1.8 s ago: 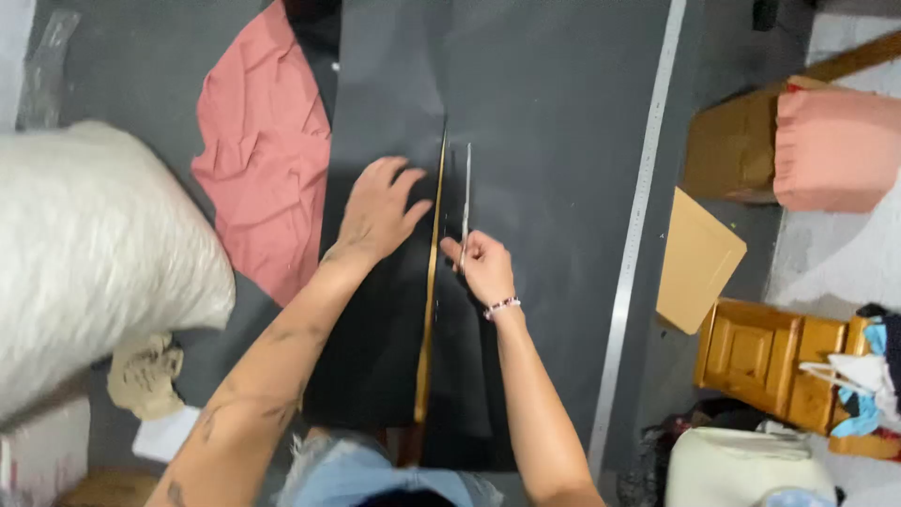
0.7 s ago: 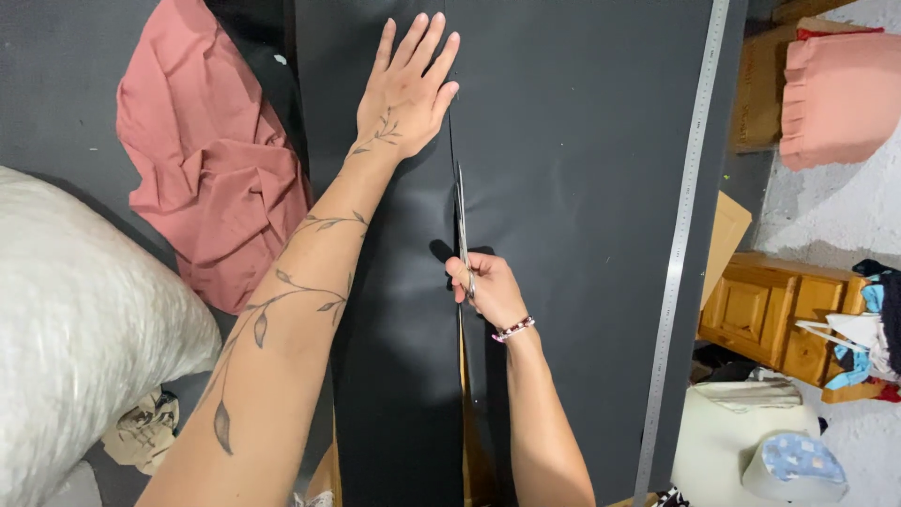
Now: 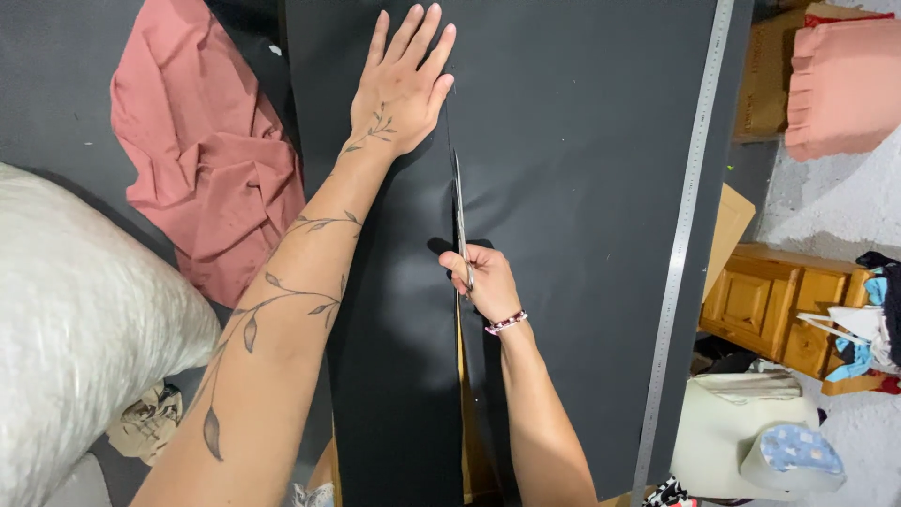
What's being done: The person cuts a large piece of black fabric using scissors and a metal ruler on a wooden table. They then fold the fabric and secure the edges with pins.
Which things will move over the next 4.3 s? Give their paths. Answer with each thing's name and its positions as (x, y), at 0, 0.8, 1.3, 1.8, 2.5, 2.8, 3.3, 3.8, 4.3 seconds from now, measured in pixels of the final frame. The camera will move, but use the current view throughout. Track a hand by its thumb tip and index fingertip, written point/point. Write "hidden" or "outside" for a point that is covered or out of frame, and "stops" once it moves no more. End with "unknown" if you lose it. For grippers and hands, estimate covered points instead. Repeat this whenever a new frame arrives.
silver scissors: (462, 225) (461, 202) (457, 182) (455, 166) (452, 134) (451, 124) (451, 104) (450, 82) (449, 58)
left hand: (449, 72)/(453, 27) (448, 73)/(451, 27) (445, 71)/(451, 26) (440, 65)/(442, 20) (425, 75)/(439, 20) (424, 74)/(437, 17) (422, 75)/(435, 17) stops
right hand: (438, 253)/(469, 282) (441, 229)/(462, 262) (432, 205)/(461, 247) (433, 193)/(459, 232) (430, 154)/(453, 203) (424, 151)/(455, 195) (424, 125)/(451, 172) (427, 98)/(447, 148) (429, 69)/(442, 124)

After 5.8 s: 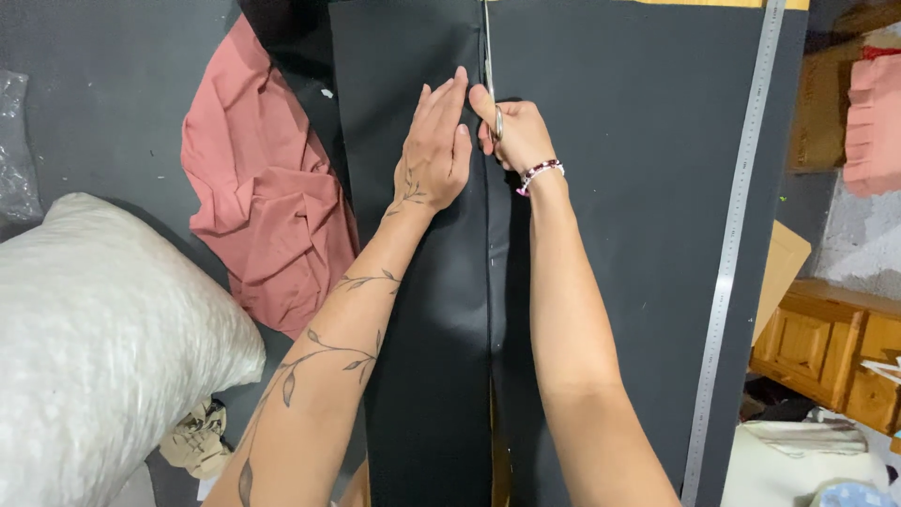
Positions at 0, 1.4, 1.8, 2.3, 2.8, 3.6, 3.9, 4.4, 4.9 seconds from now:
silver scissors: (490, 73) (569, 204) (574, 219) stops
long black fabric panel: (441, 261) (441, 261) (439, 277) (426, 280) (342, 345) stops
left hand: (460, 126)/(461, 75) (492, 124)/(482, 97) (468, 122)/(470, 137) (465, 165)/(454, 169) (513, 248)/(520, 244) outside outside outside outside
right hand: (471, 82)/(488, 141) (558, 253)/(594, 233) (549, 316)/(567, 299) (544, 410)/(557, 396) (541, 465)/(549, 450) outside outside outside outside

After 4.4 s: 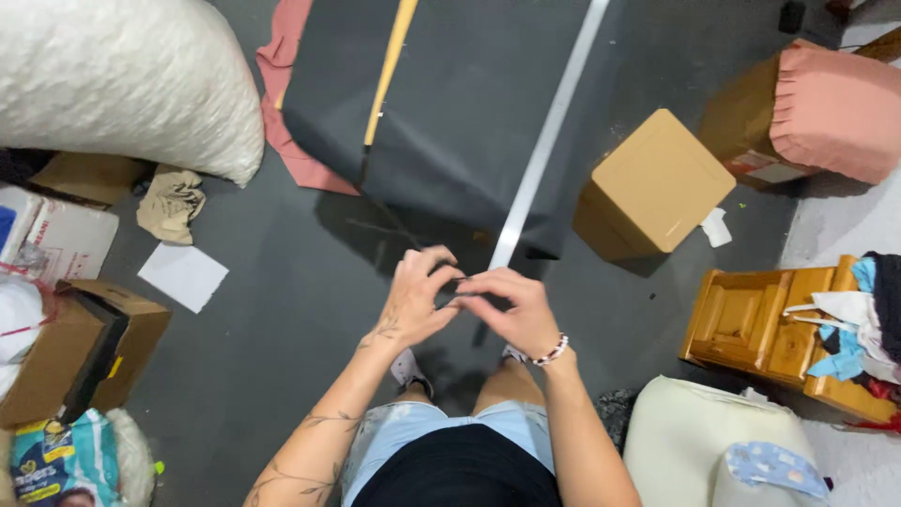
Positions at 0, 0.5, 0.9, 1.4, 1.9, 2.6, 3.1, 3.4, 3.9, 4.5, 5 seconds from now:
long black fabric panel: (338, 77) (338, 77) (338, 77) (338, 77) (338, 77) (338, 77) (338, 77) (338, 77) (338, 77) (342, 49) (343, 50)
thin black fabric trimming: (429, 261) (677, 224) (625, 96) (643, 17) outside outside outside hidden hidden hidden hidden
left hand: (461, 303)/(461, 280) (646, 224)/(661, 236) (600, 82)/(613, 104) outside outside outside outside outside outside outside outside
right hand: (464, 297)/(459, 292) (744, 233)/(744, 226) (671, 174)/(668, 145) (628, 43)/(654, 60) outside outside outside outside outside outside outside

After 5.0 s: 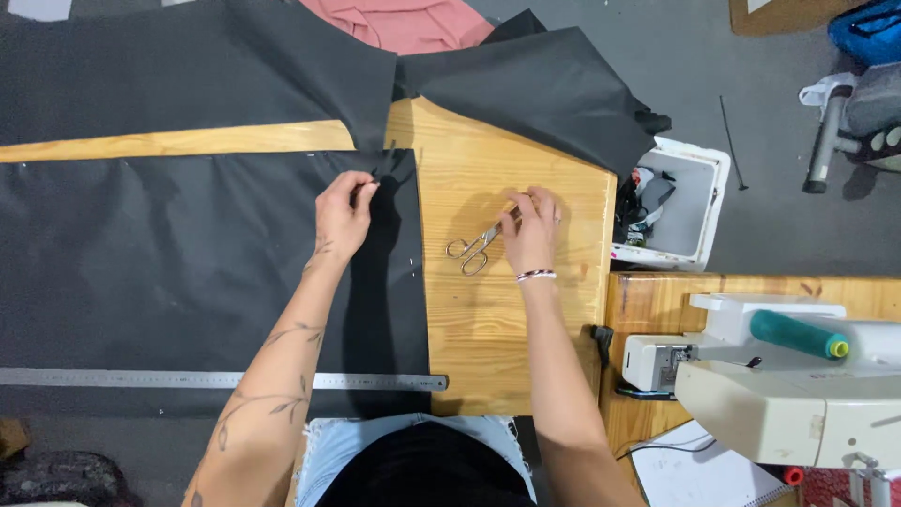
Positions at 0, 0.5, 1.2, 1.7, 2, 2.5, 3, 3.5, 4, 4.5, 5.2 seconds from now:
silver scissors: (489, 235) (496, 238) (502, 247) (465, 215) (475, 239) (466, 224) (435, 210) (390, 212) (342, 218) (355, 194) (372, 207)
long black fabric panel: (169, 77) (118, 85) (100, 86) (119, 134) (122, 256) (170, 364) (171, 367) (170, 371) (147, 374) (143, 388) (124, 325)
irregular black fabric offcut: (535, 96) (535, 96) (535, 96) (492, 94) (491, 117) (478, 114) stops
left hand: (373, 184)/(373, 182) (247, 227)/(248, 228) (303, 110)/(309, 88) (316, 232)/(312, 185) (358, 304)/(356, 256) (365, 309)/(343, 264) (370, 319)/(359, 274) (374, 322)/(363, 283) (362, 325)/(355, 285) (288, 330)/(261, 298) (221, 276)/(225, 283)
right hand: (502, 217)/(510, 200) (483, 265)/(500, 258) (503, 275)/(516, 268) (471, 252)/(486, 246) (485, 276)/(499, 269) (483, 246)/(500, 246) (457, 235)/(477, 223) (418, 235)/(436, 225) (364, 240)/(390, 227) (400, 212)/(394, 208) (424, 297)/(421, 287)

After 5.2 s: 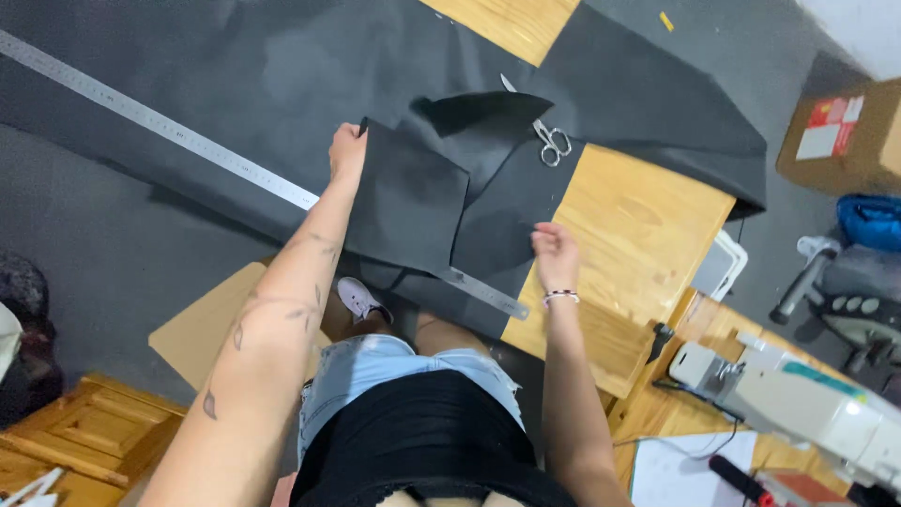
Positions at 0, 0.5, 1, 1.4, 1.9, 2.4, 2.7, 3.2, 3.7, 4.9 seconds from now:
long black fabric panel: (282, 120) (302, 89) (354, 117) (474, 129) (507, 140) (379, 102) (356, 110) (310, 178) outside outside
left hand: (372, 127)/(365, 137) (372, 117)/(370, 106) (507, 239)/(525, 219) (555, 222)/(579, 222) (567, 166)/(570, 121) (414, 210)/(385, 192) (409, 215)/(389, 208) (237, 131)/(236, 126) outside outside
right hand: (536, 235)/(537, 226) (470, 259)/(464, 263) (521, 215)/(519, 224) (592, 213)/(597, 223) (765, 271)/(751, 275) (495, 237)/(488, 245) (444, 247)/(445, 232) (382, 190)/(374, 150) outside outside

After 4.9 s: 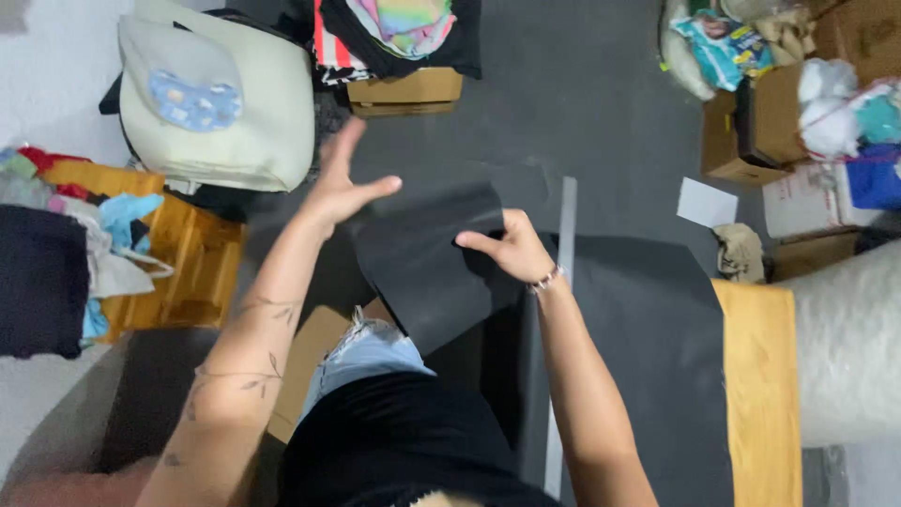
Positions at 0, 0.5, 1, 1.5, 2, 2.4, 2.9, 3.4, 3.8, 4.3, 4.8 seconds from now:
long metal ruler: (560, 380) (560, 380) (560, 380) (560, 380) (560, 380) (560, 380) (560, 380) (560, 380) (560, 380) (607, 467) outside
long black fabric panel: (434, 265) (345, 26) outside (253, 9) (163, 103) outside outside hidden hidden hidden hidden
left hand: (402, 181)/(363, 124) (345, 68)/(332, 57) outside (220, 20)/(225, 42) (255, 163)/(272, 191) (298, 274)/(305, 290) (339, 289)/(345, 300) (503, 301)/(513, 309) (554, 339)/(562, 349) (569, 401)/(576, 401) outside
right hand: (458, 240)/(460, 231) (372, 19)/(381, 9) outside (291, 36)/(270, 47) (185, 104)/(183, 105) outside/(15, 230) (271, 316)/(263, 321) (380, 380)/(376, 389) (540, 429)/(550, 433) (529, 436)/(549, 446) outside

